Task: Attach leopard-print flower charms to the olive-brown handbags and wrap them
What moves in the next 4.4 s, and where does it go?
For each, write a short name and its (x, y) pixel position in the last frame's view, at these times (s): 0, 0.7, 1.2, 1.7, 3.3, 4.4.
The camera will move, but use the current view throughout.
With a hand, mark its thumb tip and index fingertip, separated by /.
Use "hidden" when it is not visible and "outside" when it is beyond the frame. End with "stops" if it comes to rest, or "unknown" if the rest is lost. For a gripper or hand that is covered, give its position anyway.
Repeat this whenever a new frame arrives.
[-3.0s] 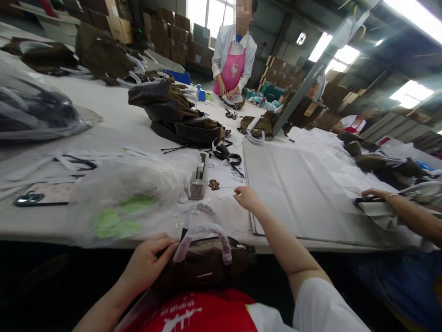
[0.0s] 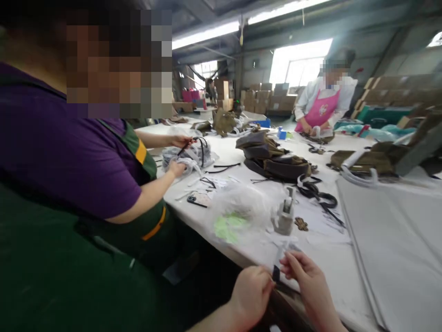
olive-brown handbag with white-wrapped handles: (287, 304) (288, 316) (289, 326) outside (267, 310) outside

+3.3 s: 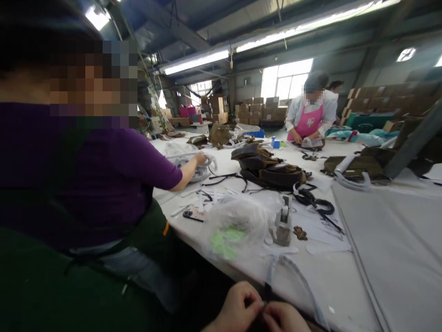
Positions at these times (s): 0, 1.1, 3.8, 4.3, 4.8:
olive-brown handbag with white-wrapped handles: (266, 321) outside hidden hidden (285, 315)
left hand: (253, 292)/(255, 298) (259, 304)/(263, 304) (239, 225)/(239, 218) (151, 161)/(163, 181) (280, 280)/(280, 272)

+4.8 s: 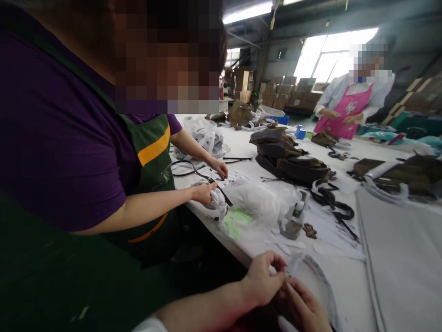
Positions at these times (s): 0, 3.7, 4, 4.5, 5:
olive-brown handbag with white-wrapped handles: (287, 312) (270, 278) outside outside outside
left hand: (287, 278)/(287, 271) (239, 212)/(235, 222) (274, 267)/(271, 277) (273, 269)/(270, 273) (289, 261)/(283, 258)
right hand: (287, 289)/(284, 295) (275, 269)/(274, 277) (287, 288)/(281, 296) (325, 306)/(314, 309) (340, 325)/(330, 330)

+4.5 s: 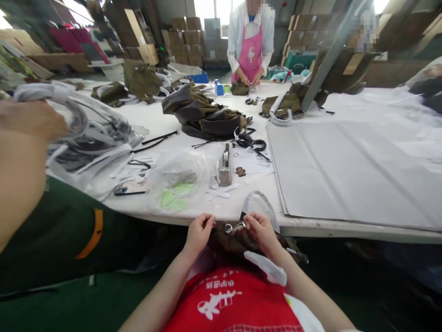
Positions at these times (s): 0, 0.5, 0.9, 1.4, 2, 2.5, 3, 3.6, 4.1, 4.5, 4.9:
olive-brown handbag with white-wrapped handles: (242, 245) (255, 243) (261, 238) (251, 239) (242, 232) (246, 236) (244, 231) (252, 222) (258, 217) (250, 231) (246, 240)
coiled black shoulder strap: (259, 146) (259, 146) (259, 146) (259, 146) (259, 146) (259, 146) (259, 146) (259, 146) (262, 141) (259, 173) (237, 200)
left hand: (214, 216)/(215, 219) (224, 202)/(222, 203) (243, 203)/(242, 202) (219, 214)/(219, 213) (220, 214)/(221, 215) (220, 211)/(221, 212) (220, 209)/(221, 211) (270, 158)/(265, 158) (274, 154)/(271, 155) (265, 152)/(263, 155) (223, 216)/(222, 218)
right hand: (247, 216)/(244, 221) (254, 221)/(252, 227) (263, 208)/(258, 213) (256, 209)/(252, 215) (254, 200)/(252, 205) (253, 199)/(251, 203) (251, 198)/(249, 204) (251, 200)/(246, 207) (251, 201)/(246, 207) (251, 201)/(247, 206) (245, 208)/(243, 213)

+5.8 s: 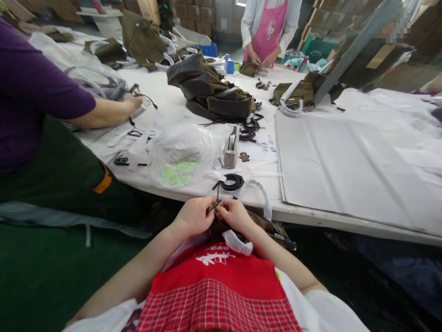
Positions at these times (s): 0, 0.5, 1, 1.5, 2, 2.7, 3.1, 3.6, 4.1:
olive-brown handbag with white-wrapped handles: (240, 228) (241, 227) (252, 228) (246, 226) (247, 228) (247, 229) (247, 229) (236, 218) (235, 223)
left hand: (212, 211)/(216, 207) (212, 198)/(210, 198) (224, 202)/(224, 201) (227, 199)/(223, 201) (227, 206)/(227, 210) (227, 210)/(226, 217) (224, 212)/(224, 219) (210, 196)/(207, 203) (221, 181)/(212, 183)
right hand: (218, 209)/(218, 215) (223, 206)/(222, 203) (222, 206)/(221, 214) (238, 203)/(238, 196) (233, 207)/(228, 206) (229, 215)/(227, 216) (226, 217)/(224, 218) (243, 224)/(241, 221) (236, 243)/(234, 244)

